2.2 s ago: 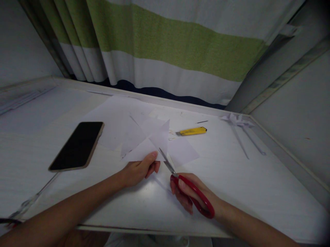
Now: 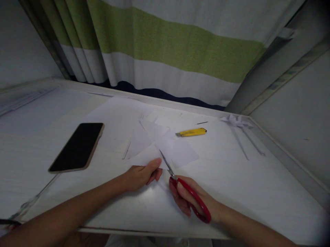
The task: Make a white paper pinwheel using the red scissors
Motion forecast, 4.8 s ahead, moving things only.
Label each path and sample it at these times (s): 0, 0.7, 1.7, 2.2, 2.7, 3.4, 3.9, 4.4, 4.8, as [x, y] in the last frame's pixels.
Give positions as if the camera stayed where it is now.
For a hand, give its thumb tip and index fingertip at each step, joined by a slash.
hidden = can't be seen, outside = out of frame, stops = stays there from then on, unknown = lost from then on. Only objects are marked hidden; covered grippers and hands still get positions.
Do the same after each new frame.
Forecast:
red-handled scissors: [180, 183] [179, 182] [179, 182] [179, 182] [179, 182] [180, 183] [180, 182] [182, 165] [190, 153]
white paper square with diagonal cuts: [153, 144] [153, 144] [154, 145] [154, 146] [154, 146] [154, 147] [158, 148] [147, 135] [144, 131]
left hand: [160, 158]/[154, 182] [159, 158]/[154, 182] [160, 159]/[152, 184] [161, 161]/[153, 184] [161, 162]/[152, 186] [161, 163]/[152, 187] [162, 163]/[150, 183] [151, 142]/[155, 147] [150, 137]/[151, 134]
right hand: [175, 184]/[177, 198] [176, 183]/[177, 197] [175, 183]/[176, 197] [175, 183]/[176, 198] [176, 186]/[177, 196] [176, 185]/[178, 199] [173, 186]/[179, 197] [177, 171]/[183, 174] [193, 157]/[193, 155]

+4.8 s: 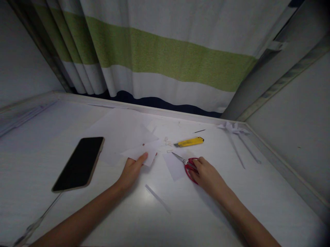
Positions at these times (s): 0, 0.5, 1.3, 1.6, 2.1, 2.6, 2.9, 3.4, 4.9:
white paper square with diagonal cuts: [143, 147] [152, 153] [165, 168] [166, 170] [166, 169] [165, 167] [165, 166] [165, 169] [164, 174]
left hand: [149, 153]/[150, 149] [150, 157]/[152, 151] [156, 163]/[157, 153] [168, 187]/[170, 180] [166, 177]/[165, 176] [165, 175]/[164, 176] [164, 174]/[163, 174] [165, 176]/[164, 177] [162, 177]/[164, 178]
right hand: [191, 169]/[192, 166] [185, 163]/[183, 152] [173, 184]/[168, 182] [171, 182]/[168, 183] [168, 177]/[167, 179] [173, 153]/[168, 152] [172, 152]/[169, 153] [170, 171]/[168, 170] [166, 188]/[165, 183]

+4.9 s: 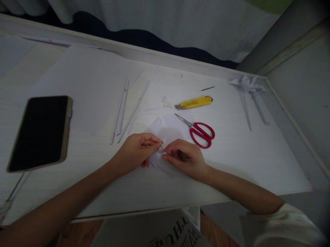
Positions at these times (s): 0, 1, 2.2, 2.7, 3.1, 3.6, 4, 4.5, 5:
left hand: [160, 146]/[162, 147] [161, 146]/[164, 145] [161, 145]/[163, 143] [161, 145]/[163, 145] [161, 145]/[163, 146] [160, 146]/[162, 146] [162, 145]/[164, 142] [167, 153]/[165, 144] [166, 153]/[164, 142]
right hand: [165, 159]/[164, 153] [166, 160]/[163, 154] [164, 159]/[163, 148] [164, 159]/[163, 149] [164, 158]/[163, 149] [163, 157]/[162, 150] [163, 158]/[164, 145] [165, 157]/[168, 145] [165, 157]/[167, 145]

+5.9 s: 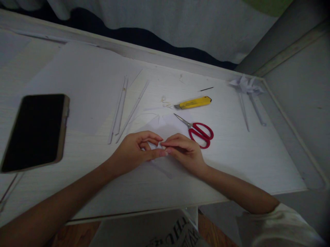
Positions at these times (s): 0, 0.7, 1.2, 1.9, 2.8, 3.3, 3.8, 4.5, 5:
white paper square with diagonal cuts: [161, 143] [161, 144] [162, 145] [162, 145] [164, 143] [164, 145] [164, 148] [161, 150] [161, 151]
left hand: [165, 154]/[161, 142] [165, 156]/[161, 144] [165, 158]/[162, 146] [166, 156]/[162, 149] [163, 157]/[163, 155] [162, 157]/[160, 153] [163, 156]/[163, 153] [164, 157]/[161, 151] [165, 158]/[159, 153]
right hand: [166, 152]/[162, 145] [166, 150]/[164, 146] [167, 149]/[165, 147] [167, 152]/[166, 151] [188, 152]/[170, 144] [181, 157]/[171, 147] [172, 151]/[170, 151] [165, 149]/[164, 148] [165, 153]/[163, 151]

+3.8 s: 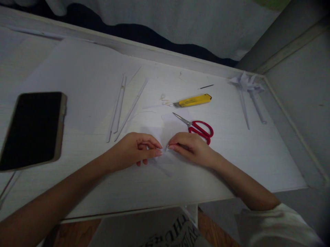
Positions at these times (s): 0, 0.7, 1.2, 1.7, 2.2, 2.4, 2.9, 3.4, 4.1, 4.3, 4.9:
right hand: [172, 149]/[169, 150] [164, 148]/[163, 146] [164, 151]/[162, 150] [170, 152]/[161, 149] [165, 148]/[164, 143] [166, 147]/[162, 145] [168, 146]/[159, 143] [167, 147]/[160, 144] [167, 147]/[160, 145] [166, 148]/[161, 146] [165, 149]/[160, 149]

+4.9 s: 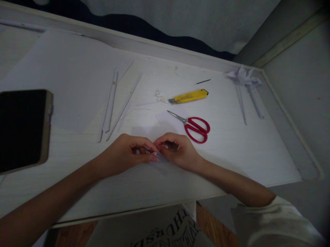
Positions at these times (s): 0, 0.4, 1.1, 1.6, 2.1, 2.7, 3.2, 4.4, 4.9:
right hand: [159, 148]/[154, 148] [160, 146]/[155, 142] [160, 146]/[154, 141] [161, 147]/[153, 142] [161, 146]/[155, 146] [160, 147]/[153, 146] stops

